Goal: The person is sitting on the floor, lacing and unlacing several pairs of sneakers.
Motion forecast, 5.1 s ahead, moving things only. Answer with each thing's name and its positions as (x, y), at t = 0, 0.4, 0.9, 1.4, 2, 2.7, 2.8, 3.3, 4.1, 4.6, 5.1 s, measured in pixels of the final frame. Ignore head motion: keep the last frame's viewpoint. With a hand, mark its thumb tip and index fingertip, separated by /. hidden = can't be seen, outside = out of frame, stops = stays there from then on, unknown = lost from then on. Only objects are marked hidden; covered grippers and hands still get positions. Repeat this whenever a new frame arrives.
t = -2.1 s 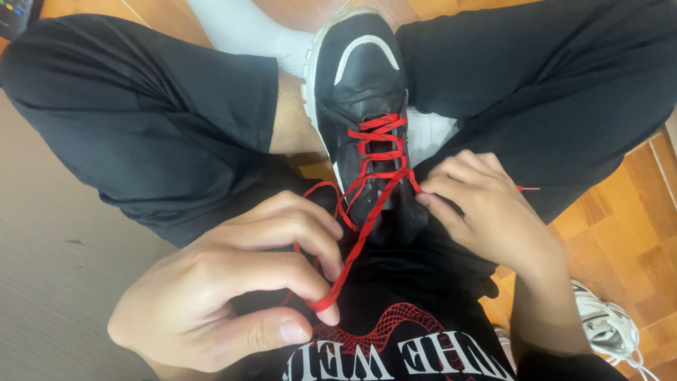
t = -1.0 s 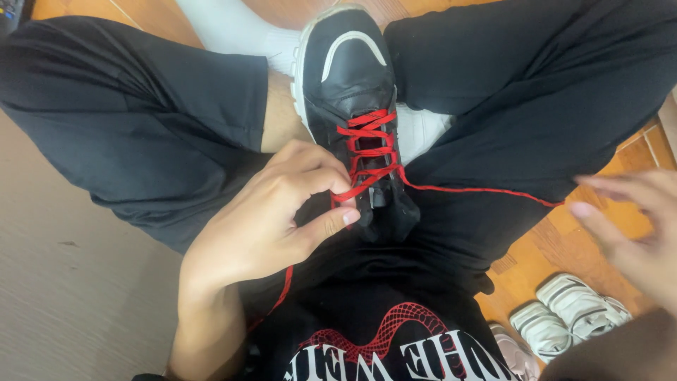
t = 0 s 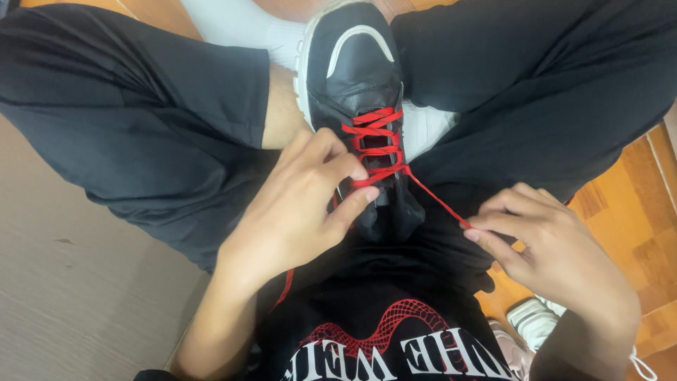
left hand: (368, 196)/(363, 184) (369, 181)/(368, 167) (358, 181)/(362, 171) (358, 166)/(347, 181) (366, 181)/(363, 172) (354, 180)/(356, 172) (355, 178)/(354, 177) (366, 178)/(362, 165) (369, 174)/(365, 171) (365, 171)/(362, 166) (356, 175)/(359, 170)
right hand: (473, 239)/(474, 235) (495, 266)/(497, 258) (527, 254)/(520, 243) (507, 250)/(502, 238) (490, 238)/(488, 229) (532, 230)/(535, 219) (536, 228)/(539, 219) (554, 217)/(557, 206) (547, 229)/(548, 222) (568, 251)/(554, 252) (579, 252)/(565, 260)

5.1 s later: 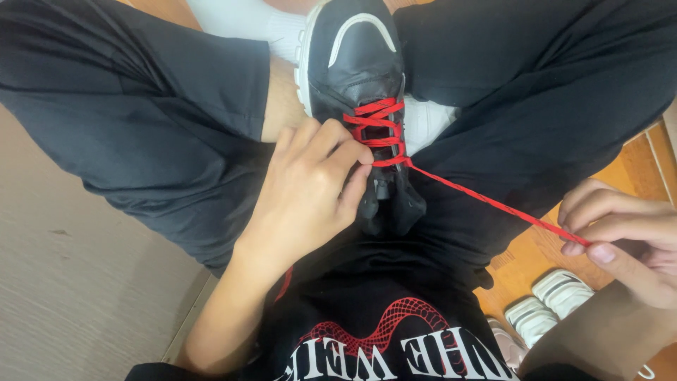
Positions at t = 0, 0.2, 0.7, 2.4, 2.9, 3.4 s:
red shoelace: (390, 161) (390, 160) (392, 160) (405, 159) (403, 161) (401, 154)
left hand: (363, 166)/(366, 161) (364, 168)/(366, 157) (374, 163)/(374, 157) (388, 170)/(387, 161) (385, 176)/(386, 162) (363, 176)/(367, 160)

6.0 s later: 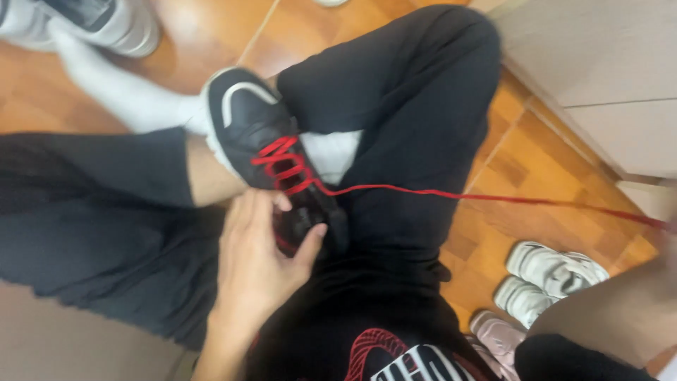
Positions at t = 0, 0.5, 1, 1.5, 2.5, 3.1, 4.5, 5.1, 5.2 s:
red shoelace: (301, 185) (297, 182) (298, 187) (301, 191) (309, 195) (309, 194) (316, 197) (309, 194) (306, 193)
black sneaker with white trim: (270, 155) (261, 141) (259, 142) (259, 144) (265, 149) stops
left hand: (313, 233)/(288, 208) (289, 231)/(280, 211) (285, 236)/(278, 212) (287, 238)/(277, 216) (281, 224)/(276, 214) (250, 243)/(247, 239) (279, 226)/(274, 220) (178, 314)/(192, 325) (130, 334)/(154, 339)
right hand: (671, 244)/(653, 258) (307, 211)/(308, 208) (301, 210)/(303, 208) (304, 214)/(306, 211) (303, 215)/(302, 212) (327, 213)/(330, 213) (418, 183)/(427, 196) (417, 184)/(419, 188) (405, 196)/(404, 194)

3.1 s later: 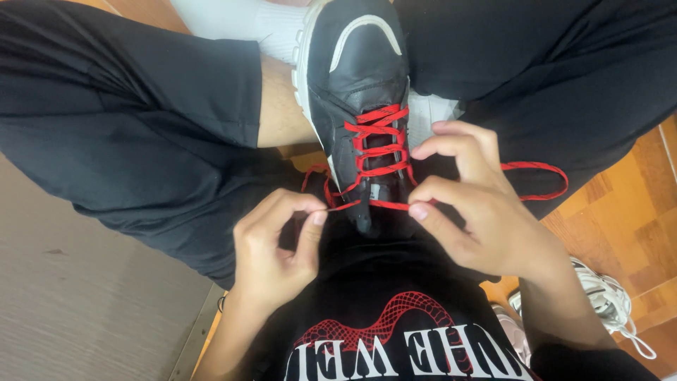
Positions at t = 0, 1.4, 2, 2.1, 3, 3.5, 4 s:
left hand: (318, 216)/(319, 214) (357, 209)/(353, 200) (239, 284)/(248, 296) (187, 293)/(208, 300) outside outside outside
right hand: (416, 212)/(418, 213) (532, 211)/(534, 228) (532, 212)/(530, 217) (510, 220)/(511, 218) (421, 210)/(410, 194) (425, 204)/(403, 181) (412, 203)/(424, 170)

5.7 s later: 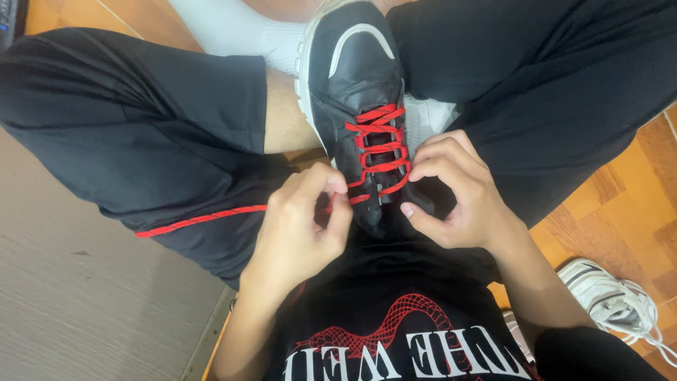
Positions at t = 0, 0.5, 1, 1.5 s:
red shoelace: (381, 167) (379, 166) (381, 169) (300, 210)
left hand: (338, 202)/(341, 195) (217, 206)/(226, 175) (176, 197)/(182, 173) (182, 224)/(199, 216)
right hand: (407, 207)/(412, 182) (407, 203)/(412, 181) (412, 204)/(415, 181) (334, 220)/(317, 186)

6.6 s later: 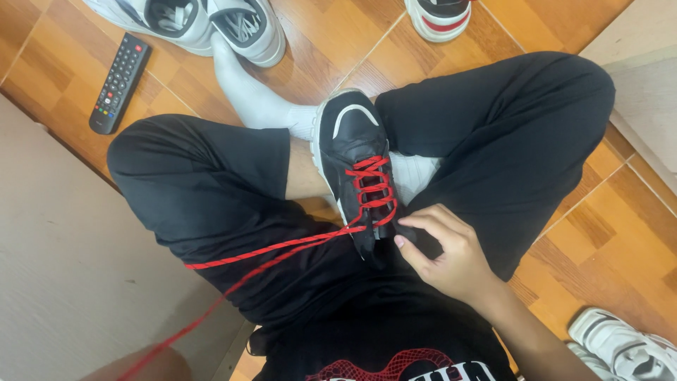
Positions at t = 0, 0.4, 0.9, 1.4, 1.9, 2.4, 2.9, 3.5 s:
red shoelace: (372, 203) (374, 180) (374, 187) (371, 184) (371, 185) (370, 184) (367, 179) (365, 181)
black sneaker with white trim: (360, 169) (353, 157) (354, 154) (351, 150) (351, 150) (350, 150) (348, 155) (347, 158)
left hand: (152, 249)/(140, 243) (397, 219)/(393, 215) (391, 216)/(383, 218) (394, 211)/(386, 216) (395, 210)/(386, 215) (396, 209)/(383, 215) (378, 220)/(374, 223) (377, 219)/(372, 226)
right hand: (399, 235)/(398, 224) (399, 232)/(400, 219) (403, 213)/(398, 208) (401, 212)/(398, 205) (402, 211)/(396, 202) (417, 204)/(398, 205) (405, 212)/(391, 215) (394, 216)/(386, 215)

